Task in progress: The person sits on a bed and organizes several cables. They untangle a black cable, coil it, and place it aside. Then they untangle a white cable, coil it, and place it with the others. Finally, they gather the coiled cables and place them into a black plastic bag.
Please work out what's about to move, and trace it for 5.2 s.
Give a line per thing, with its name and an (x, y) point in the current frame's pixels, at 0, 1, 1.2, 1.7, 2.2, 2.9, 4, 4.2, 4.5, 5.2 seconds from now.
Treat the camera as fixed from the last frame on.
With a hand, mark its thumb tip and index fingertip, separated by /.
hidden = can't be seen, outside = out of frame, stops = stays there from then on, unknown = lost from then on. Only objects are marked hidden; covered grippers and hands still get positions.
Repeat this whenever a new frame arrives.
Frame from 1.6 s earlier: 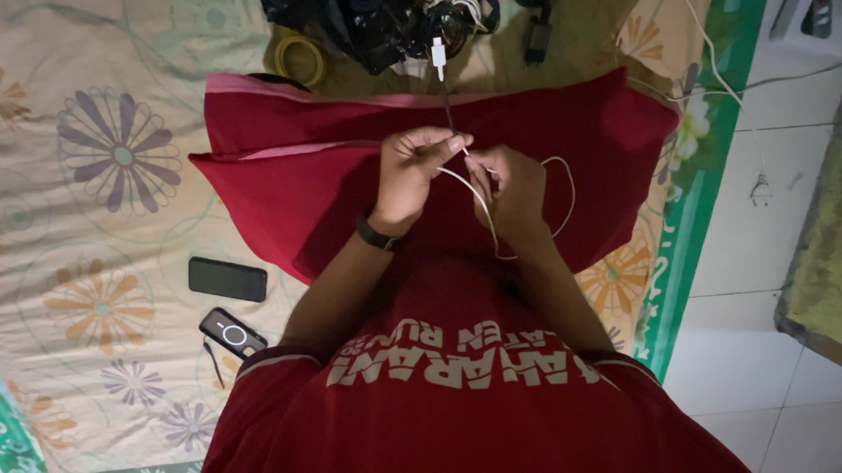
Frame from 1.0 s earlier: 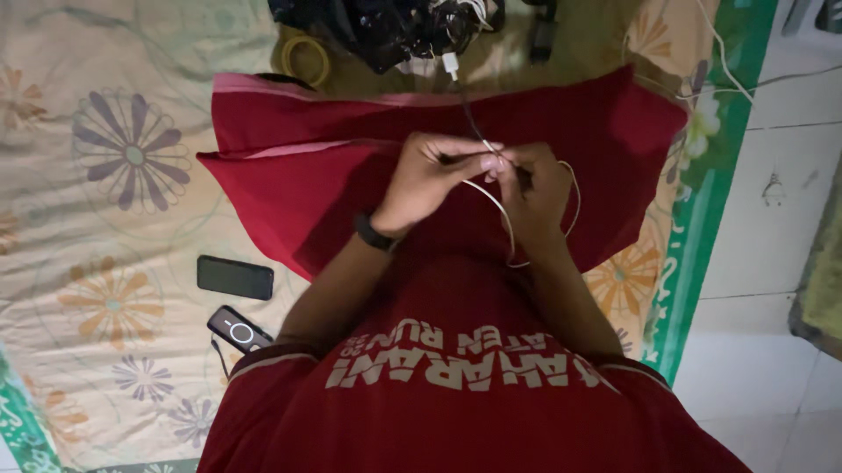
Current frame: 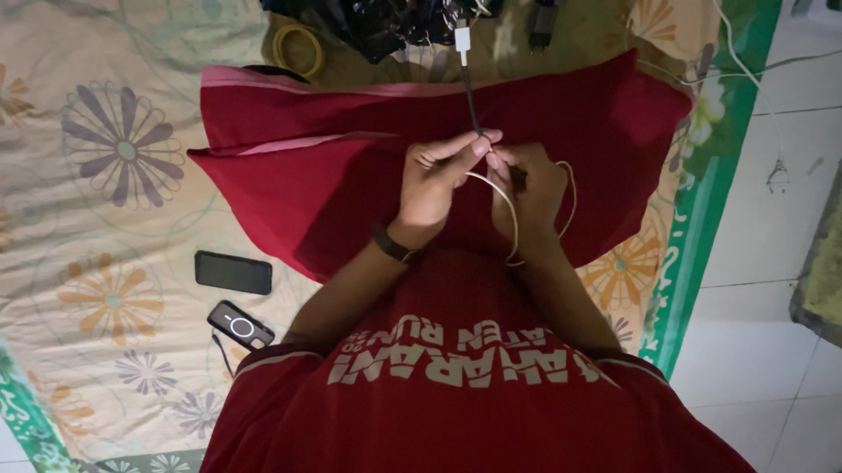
white cable with black charger: (500, 192) (499, 195) (485, 179) (471, 143) (446, 112) (477, 153) (450, 138) (445, 158) (456, 151) (455, 140)
left hand: (478, 147)/(488, 134) (473, 153)/(480, 144) (469, 140)/(477, 127) (437, 118)/(454, 104) (447, 112)/(449, 103) (456, 161)/(471, 198) (453, 121)/(460, 150) (453, 140)/(458, 180) (440, 110)/(443, 144) (443, 109)/(464, 134)
right hand: (491, 154)/(498, 158) (486, 159)/(489, 154) (536, 157)/(517, 108) (541, 125)/(527, 109) (547, 134)/(550, 74) (507, 141)/(522, 134) (449, 157)/(457, 123) (459, 168)/(443, 117) (479, 121)/(472, 112) (517, 101)/(516, 103)

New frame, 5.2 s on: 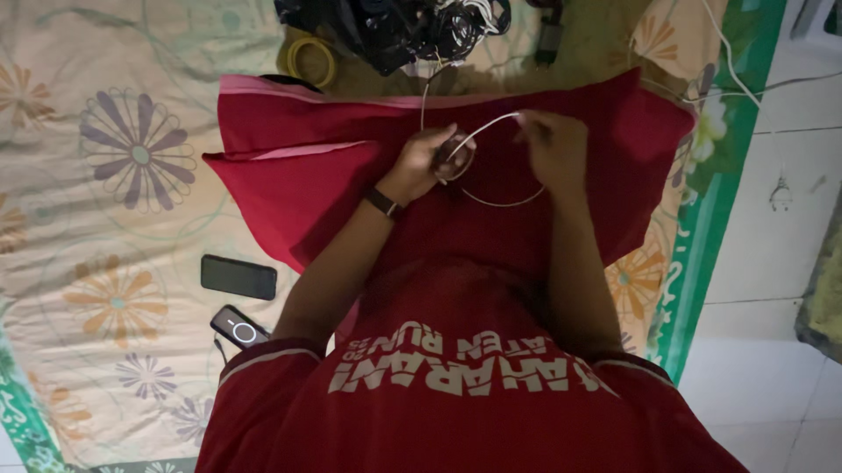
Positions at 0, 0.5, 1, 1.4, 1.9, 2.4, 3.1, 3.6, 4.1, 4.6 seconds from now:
white cable with black charger: (460, 152) (460, 150) (454, 133) (427, 94) (472, 151) (436, 110) (461, 133) (465, 151) (420, 82) (437, 96)
left hand: (449, 123)/(469, 146) (451, 120)/(450, 146) (431, 113)/(428, 132) (389, 73)/(411, 94) (468, 137)/(473, 162) (391, 89)/(406, 90) (455, 127)/(463, 149) (445, 126)/(444, 153) (379, 71)/(400, 86) (402, 83)/(426, 99)
right hand: (520, 116)/(520, 117) (508, 104)/(508, 96) (548, 96)/(548, 90) (483, 146)/(488, 146) (488, 140)/(499, 132) (541, 99)/(536, 85) (479, 123)/(484, 112) (506, 95)/(519, 86) (472, 142)/(468, 114) (424, 175)/(425, 172)

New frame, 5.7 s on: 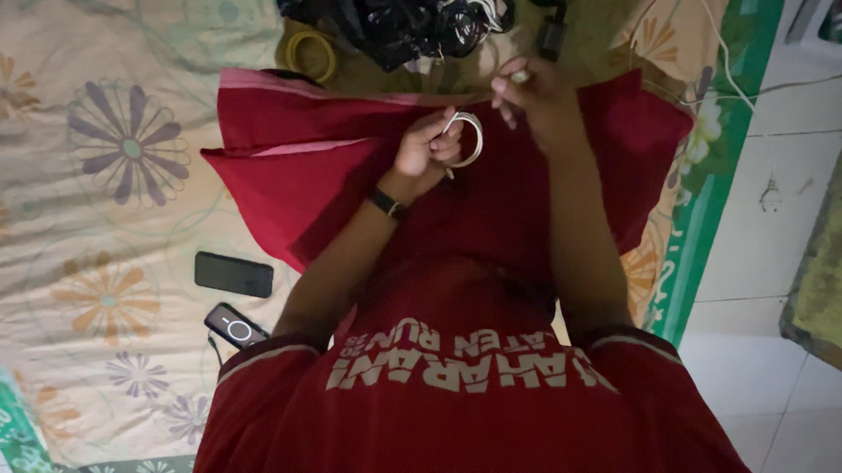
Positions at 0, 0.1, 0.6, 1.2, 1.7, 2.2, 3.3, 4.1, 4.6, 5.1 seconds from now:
white cable with black charger: (460, 139) (459, 141) (464, 143) (456, 136) (447, 126) (448, 125) (456, 136) (470, 135) (477, 133) (474, 126)
left hand: (446, 113)/(447, 131) (449, 113)/(449, 134) (440, 101)/(464, 139) (435, 103)/(451, 131) (426, 99)/(440, 122) (429, 101)/(440, 123) (435, 107)/(448, 126) (453, 128)/(466, 115) (455, 120)/(472, 130) (458, 130)/(471, 136)
right hand: (497, 80)/(499, 81) (492, 96)/(497, 96) (476, 95)/(481, 85) (475, 118)/(468, 109) (458, 126)/(464, 103) (455, 135)/(462, 120) (494, 151)/(494, 140) (508, 139)/(500, 116) (491, 121)/(488, 125) (489, 118)/(487, 123)

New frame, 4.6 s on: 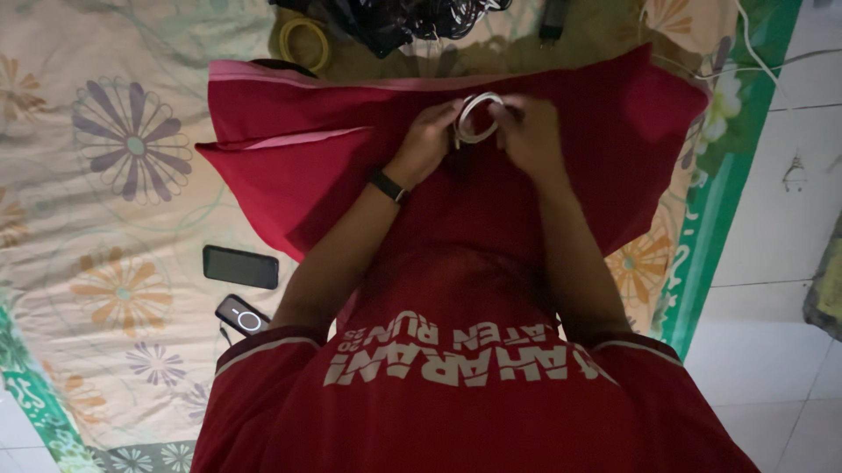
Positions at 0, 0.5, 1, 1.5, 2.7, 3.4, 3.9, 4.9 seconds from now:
white cable with black charger: (478, 118) (474, 111) (477, 121) (473, 126) (481, 113) (483, 117) (477, 119) (443, 103)
left hand: (455, 105)/(473, 116) (457, 116)/(471, 122) (460, 108)/(472, 125) (453, 106)/(465, 120) (457, 100)/(465, 119) (461, 108)/(472, 108) (459, 98)/(475, 107) (381, 70)/(443, 48)
right hand: (492, 106)/(489, 110) (490, 102)/(487, 108) (509, 108)/(517, 89) (527, 118)/(527, 113) (502, 116)/(497, 110) (493, 115)/(493, 106) (484, 126)/(474, 120) (483, 121)/(489, 110)

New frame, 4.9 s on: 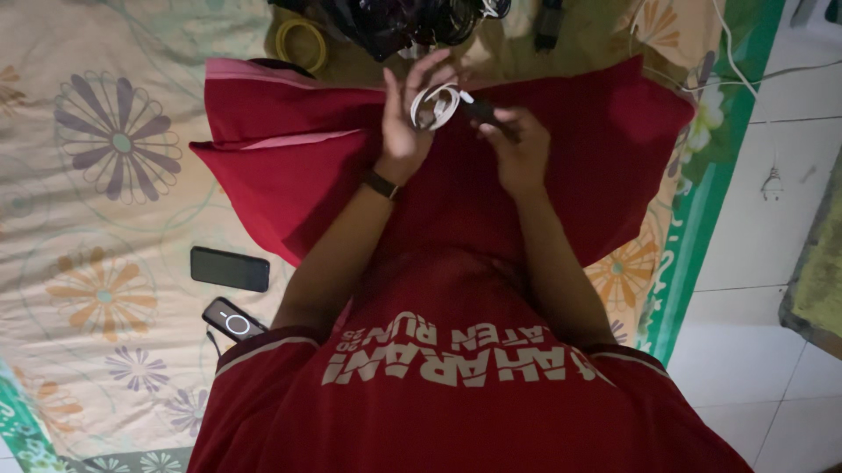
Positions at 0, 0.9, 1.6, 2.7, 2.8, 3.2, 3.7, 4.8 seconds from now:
white cable with black charger: (445, 106) (613, 24) outside outside outside (622, 2) (760, 131) (732, 176)
coiled black cable with adapter: (549, 22) (549, 22) (549, 22) (547, 8) (548, 9) (637, 24) (768, 142) (719, 188)
left hand: (384, 73)/(446, 52) (411, 75)/(440, 80) (433, 79)/(464, 92) (465, 89)/(480, 105) (476, 91)/(486, 89) (582, 71)/(587, 38) (736, 144)/(739, 132) (720, 170)/(731, 156)
right hand: (484, 125)/(489, 114) (610, 56)/(619, 50) (611, 14)/(612, 13) (536, 19)/(566, 9) (537, 24)/(572, 10) (608, 40)/(644, 32) (721, 145)/(729, 147) (708, 193)/(725, 201)

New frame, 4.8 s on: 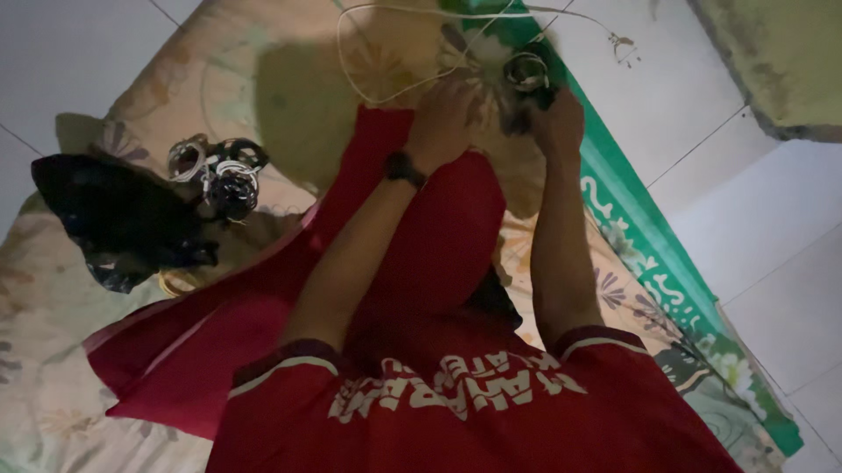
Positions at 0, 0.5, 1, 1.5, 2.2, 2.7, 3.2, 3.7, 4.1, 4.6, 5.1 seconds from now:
white cable with black charger: (528, 75) (512, 64) stops
bunch of coiled black and white cables: (221, 175) (221, 175) (221, 175) (221, 175) (204, 171) (206, 175) (216, 184) (234, 186) (224, 182) (187, 196) (131, 246)
black plastic bag: (116, 218) (116, 218) (116, 218) (116, 218) (116, 218) (116, 218) (116, 218) (116, 218) (116, 218) (138, 246) (160, 222)
left hand: (477, 108)/(478, 88) (421, 117)/(420, 106) (290, 195)/(286, 172) (245, 243)/(246, 232) (219, 212)/(214, 203) (193, 195)/(176, 186) (182, 203)/(164, 184) (206, 195)/(197, 173) (178, 219)/(159, 192) (109, 276)/(108, 267) (130, 250)/(117, 251)
right hand: (525, 103)/(552, 91) (449, 117)/(468, 81) (299, 183)/(292, 156) (268, 176)/(273, 157) (221, 129)/(213, 139) (153, 160)/(190, 130) (214, 175)/(211, 144) (229, 176)/(231, 176) (220, 165)/(209, 163) (192, 169)/(168, 182) (125, 231)/(122, 239)

